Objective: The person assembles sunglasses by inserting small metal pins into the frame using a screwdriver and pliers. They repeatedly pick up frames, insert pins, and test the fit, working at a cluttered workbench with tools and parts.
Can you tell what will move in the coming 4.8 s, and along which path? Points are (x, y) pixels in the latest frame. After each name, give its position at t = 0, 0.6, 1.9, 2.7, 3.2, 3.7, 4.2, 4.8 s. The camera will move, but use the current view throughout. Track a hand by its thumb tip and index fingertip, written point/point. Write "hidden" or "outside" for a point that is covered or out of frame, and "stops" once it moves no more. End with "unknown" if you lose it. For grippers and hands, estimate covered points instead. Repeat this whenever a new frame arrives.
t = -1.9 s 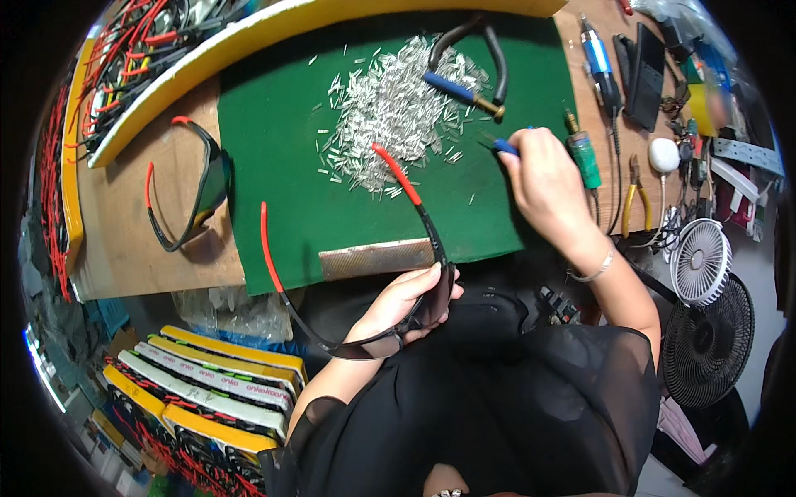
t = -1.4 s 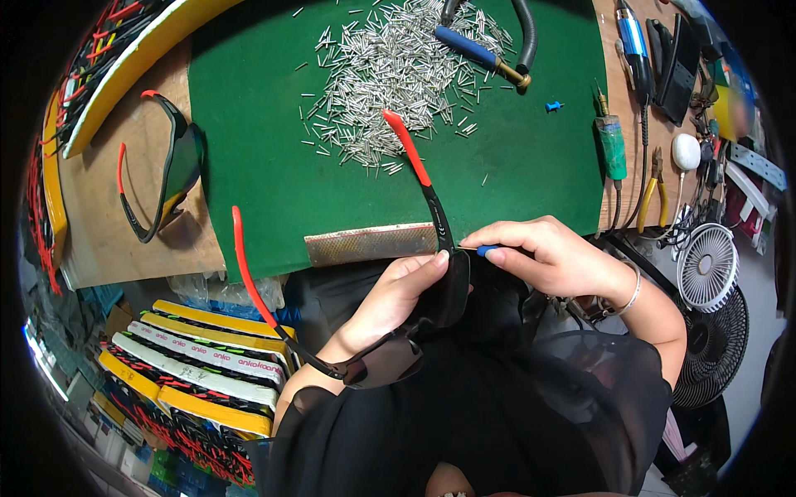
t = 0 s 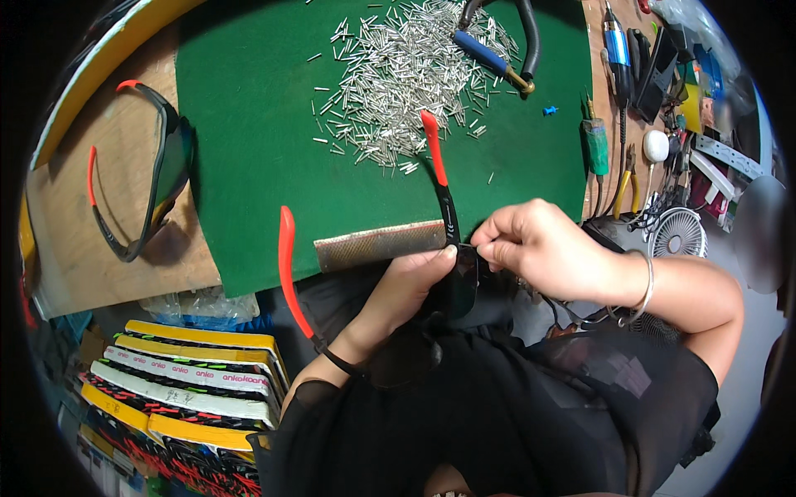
black sunglasses with red tips and mirrored lens: (433, 323) (451, 331) (464, 227) (337, 212) (341, 223) (355, 227) stops
thin brass screwdriver with short blue grip: (483, 246) (519, 226) (563, 348) (502, 238) (493, 236) (488, 229) (498, 237) (489, 237)
left hand: (453, 247)/(472, 260) (463, 259)/(470, 246) (456, 270)/(465, 277) (441, 244)/(461, 262) stops
right hand: (489, 253)/(488, 255) (490, 253)/(484, 225) (527, 307)/(530, 302) (508, 249)/(498, 231) (496, 241)/(486, 229) (496, 241)/(495, 230) (503, 249)/(491, 226) (498, 245)/(491, 225)

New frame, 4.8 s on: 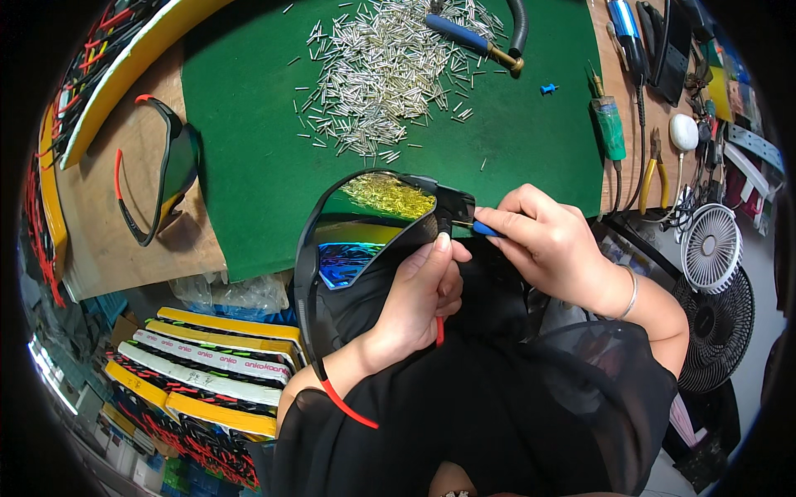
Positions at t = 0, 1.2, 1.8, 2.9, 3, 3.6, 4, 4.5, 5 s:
black sunglasses with red tips and mirrored lens: (354, 224) (356, 220) (356, 223) (470, 154) (428, 152) (189, 207) (362, 207) (382, 297) (440, 333)
black sunglasses with red tips: (178, 168) (178, 168) (178, 168) (178, 168) (178, 168) (155, 306) (136, 249) stops
thin brass screwdriver with short blue grip: (488, 229) (481, 227) (486, 228) (471, 177) (470, 175) (233, 138) (482, 203) (640, 239) (535, 191)
left hand: (440, 235)/(462, 257) (447, 231)/(457, 263) (450, 231)/(461, 263) (411, 219)/(369, 161) (386, 202)/(305, 126) (159, 316)/(143, 304) (113, 260)/(97, 277) (357, 208)/(374, 166) (464, 243)/(477, 216)
right hand: (499, 238)/(488, 215) (489, 236)/(496, 224) (487, 241)/(500, 222) (441, 209)/(425, 183) (425, 217)/(409, 191) (236, 148)/(223, 130) (471, 189)/(449, 172) (564, 229)/(575, 178) (475, 208)/(476, 195)

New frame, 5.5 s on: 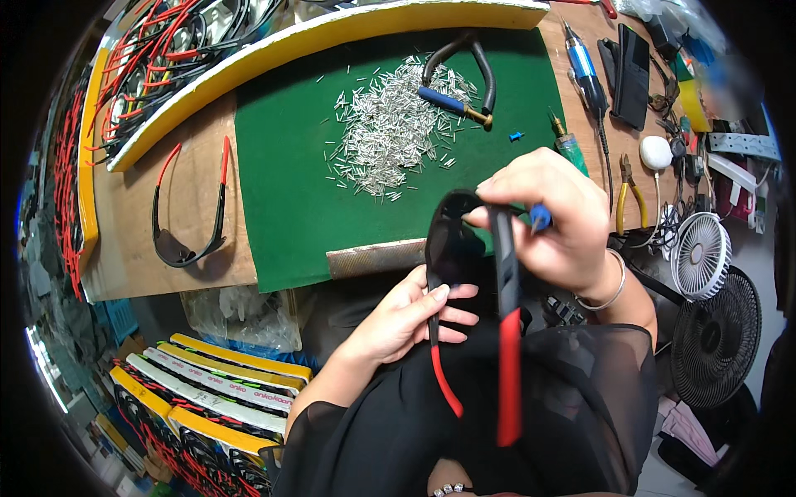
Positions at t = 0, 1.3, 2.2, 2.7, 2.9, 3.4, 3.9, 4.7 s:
black sunglasses with red tips and mirrored lens: (453, 236) (357, 239) (381, 261) (385, 279) (384, 274) (383, 274) (381, 274) (355, 218)
thin brass screwdriver with short blue grip: (540, 217) (480, 258) (468, 255) (471, 261) (476, 260) (472, 259) (465, 255) (499, 214)
left hand: (443, 284)/(457, 267) (436, 266)/(457, 270) (438, 259)/(456, 279) stops
right hand: (491, 217)/(488, 192) (481, 265)/(479, 253) (470, 253)/(487, 268) (470, 272)/(485, 267) (470, 268)/(479, 260) (478, 269)/(484, 264) (470, 260)/(474, 275) (510, 226)/(500, 206)

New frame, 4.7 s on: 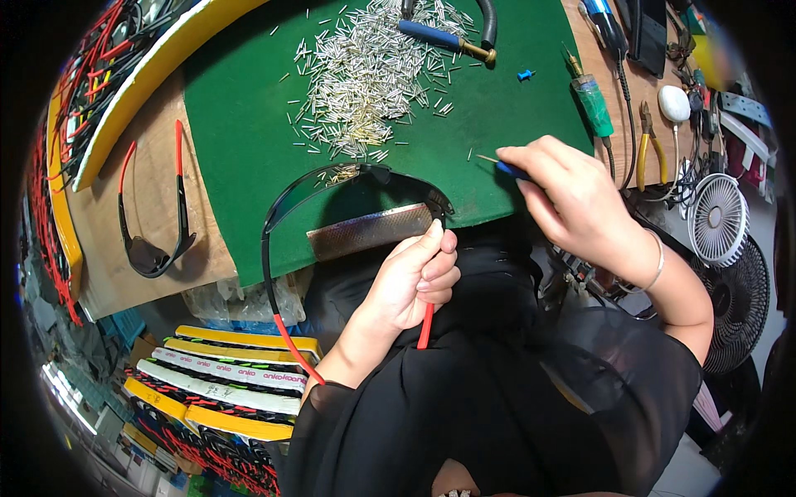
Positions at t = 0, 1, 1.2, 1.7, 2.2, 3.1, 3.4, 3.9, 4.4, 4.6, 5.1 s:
black sunglasses with red tips and mirrored lens: (336, 186) (341, 185) (336, 192) (337, 193) (337, 194) (354, 222) stops
thin brass screwdriver with short blue grip: (512, 170) (441, 124) stops
brass screwdriver with long blue grip: (443, 40) (433, 35) (481, 74) (492, 224) (492, 223) (482, 226) stops
left hand: (432, 220)/(445, 243) (436, 227)/(452, 245) (436, 229)/(453, 249) (437, 227)/(457, 247) (437, 224)/(458, 245) (444, 225)/(461, 250) (445, 225)/(457, 258) (448, 222)/(451, 261) stops
right hand: (526, 184)/(514, 160) (458, 38)/(460, 31) (492, 90)/(492, 70) (504, 232)/(498, 219) (504, 228)/(501, 217) (487, 227)/(486, 234) (488, 234)/(490, 240) (480, 227)/(468, 245) (490, 245)/(487, 224) (500, 253)/(488, 217) (488, 239)/(479, 222)

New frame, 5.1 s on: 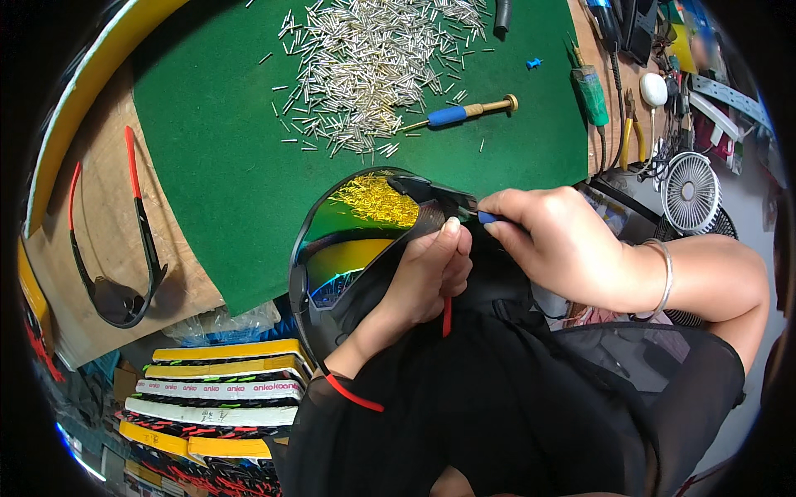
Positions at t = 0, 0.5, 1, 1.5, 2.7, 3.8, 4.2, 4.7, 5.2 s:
black sunglasses with red tips and mirrored lens: (351, 226) (354, 225) (353, 223) (337, 214) (341, 218) (330, 211) stops
right hand: (502, 233)/(490, 215) (504, 233)/(500, 223) (512, 238)/(499, 201) (494, 215)/(482, 229) (511, 233)/(508, 219) (486, 229)/(496, 253) (500, 239)/(491, 208) (504, 243)/(495, 211) (495, 241)/(506, 235)

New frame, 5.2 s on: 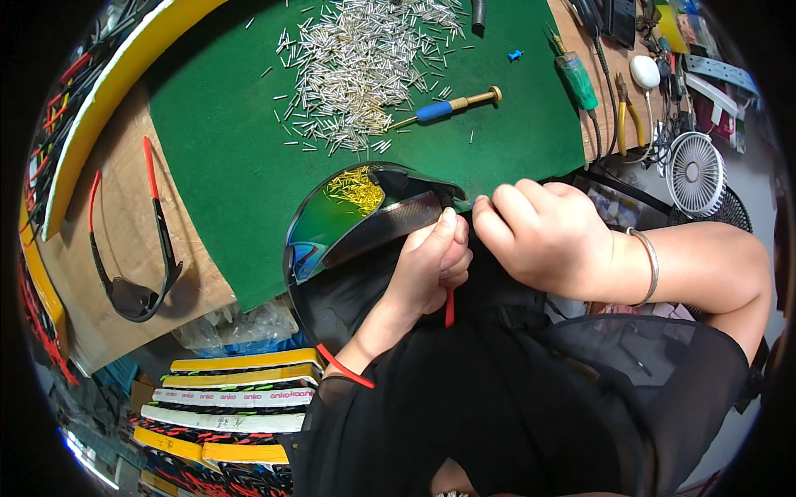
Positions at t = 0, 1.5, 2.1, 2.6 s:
right hand: (492, 228)/(502, 221) (502, 221)/(516, 218) (500, 215)/(514, 212) (501, 226)/(512, 217)

